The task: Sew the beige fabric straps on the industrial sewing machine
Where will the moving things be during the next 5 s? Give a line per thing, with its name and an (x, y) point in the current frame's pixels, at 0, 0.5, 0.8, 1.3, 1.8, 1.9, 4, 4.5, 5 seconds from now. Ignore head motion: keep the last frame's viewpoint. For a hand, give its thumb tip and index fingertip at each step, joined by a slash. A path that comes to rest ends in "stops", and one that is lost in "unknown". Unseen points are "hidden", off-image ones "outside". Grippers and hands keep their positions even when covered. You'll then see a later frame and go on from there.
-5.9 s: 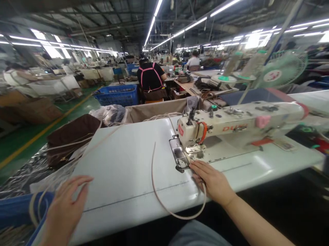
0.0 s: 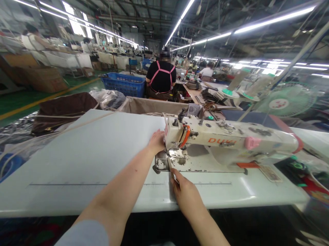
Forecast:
beige fabric strap: hidden (163, 121) (163, 121) (161, 120) (155, 120) (153, 120) (54, 129) (53, 130) (75, 128)
beige fabric strap: (170, 167) (169, 170) (169, 169) (170, 166) (169, 161) (169, 160) hidden hidden (167, 156)
small thread snips: (175, 179) (174, 173) (173, 172) (175, 173) (163, 166) (159, 168) hidden hidden hidden
right hand: (174, 180)/(170, 168) (171, 173)/(169, 165) (171, 172)/(169, 163) (173, 170)/(172, 161) (160, 169)/(160, 174) (158, 164)/(156, 171) unknown

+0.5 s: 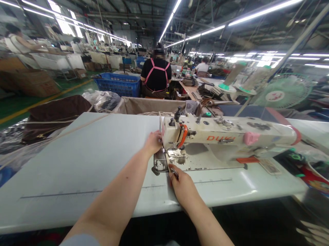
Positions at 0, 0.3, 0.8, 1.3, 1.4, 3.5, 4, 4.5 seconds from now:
beige fabric strap: (160, 120) (160, 120) (158, 120) (151, 121) (149, 121) (43, 137) (42, 138) (66, 134)
beige fabric strap: (169, 171) (168, 169) (169, 166) (168, 162) (168, 161) hidden hidden (166, 156)
small thread snips: (174, 174) (173, 172) (175, 174) (162, 168) (158, 170) hidden hidden hidden
left hand: (163, 141)/(167, 137) (163, 142)/(167, 137) (161, 139)/(162, 138) (151, 139)/(148, 142) (147, 143)/(144, 146) outside outside (15, 169)/(29, 162)
right hand: (171, 173)/(168, 165) (171, 172)/(168, 164) (172, 171)/(171, 161) (159, 171)/(160, 175) (156, 166)/(155, 173) unknown

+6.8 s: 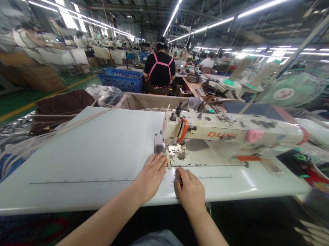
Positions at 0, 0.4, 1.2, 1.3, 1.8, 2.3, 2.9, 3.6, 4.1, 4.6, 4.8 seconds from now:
beige fabric strap: (167, 147) (166, 145) (164, 132) (163, 127) (163, 124) (161, 121) (158, 125) (155, 137) (132, 163) (159, 183) (159, 180)
small thread snips: (178, 180) (178, 179) (178, 178) (179, 178) (178, 178) (178, 179) (177, 179) (178, 180) (200, 191) hidden hidden
left hand: (164, 170)/(169, 160) (165, 165)/(169, 157) (160, 149)/(166, 148) (162, 144)/(167, 143) (164, 146)/(166, 144) (162, 147)/(163, 148) (162, 151)/(162, 152) (167, 161)/(168, 159) (166, 180)/(167, 166) (165, 175)/(164, 165) (165, 175)/(163, 164)
right hand: (180, 174)/(178, 170) (181, 176)/(178, 171) (181, 176)/(178, 173) (182, 177)/(178, 173) (181, 176)/(178, 173) (182, 177)/(179, 173) (182, 178)/(178, 174) (182, 180)/(178, 176) (198, 186)/(192, 183) outside outside

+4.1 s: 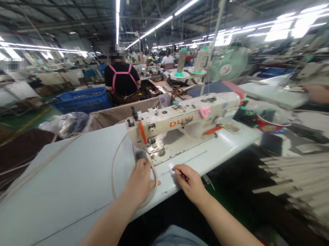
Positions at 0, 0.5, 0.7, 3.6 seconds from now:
beige fabric strap: (114, 181) (150, 186) (150, 183) hidden
right hand: (179, 171)/(174, 172) (285, 175)/(280, 174) (295, 179)/(298, 185) unknown

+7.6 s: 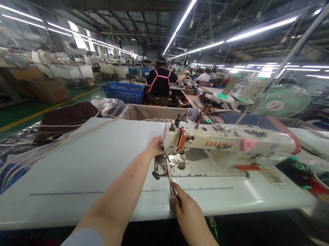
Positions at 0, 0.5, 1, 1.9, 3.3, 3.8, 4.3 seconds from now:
beige fabric strap: hidden hidden (158, 129) (144, 136) hidden hidden (77, 140)
beige fabric strap: (171, 184) (171, 182) (171, 178) (167, 165) (164, 162) (164, 163) (165, 165)
small thread snips: (176, 195) (175, 194) (177, 187) (146, 169) hidden hidden hidden
right hand: (175, 195)/(171, 182) (175, 193)/(170, 180) (174, 186)/(173, 179) (145, 162)/(142, 173) (170, 179)/(169, 165) unknown

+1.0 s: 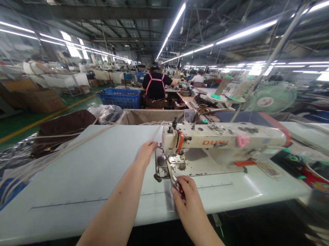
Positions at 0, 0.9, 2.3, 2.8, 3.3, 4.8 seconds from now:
beige fabric strap: (157, 132) (144, 140) hidden hidden (76, 149) (76, 149)
beige fabric strap: (172, 179) (167, 167) (165, 164) (165, 165) (166, 167) (172, 184)
small thread snips: (179, 188) (148, 173) hidden hidden hidden (188, 179)
left hand: (158, 142)/(158, 146) (133, 175)/(131, 174) unknown
right hand: (176, 186)/(174, 180) (146, 166)/(144, 177) (172, 180)/(170, 167) unknown

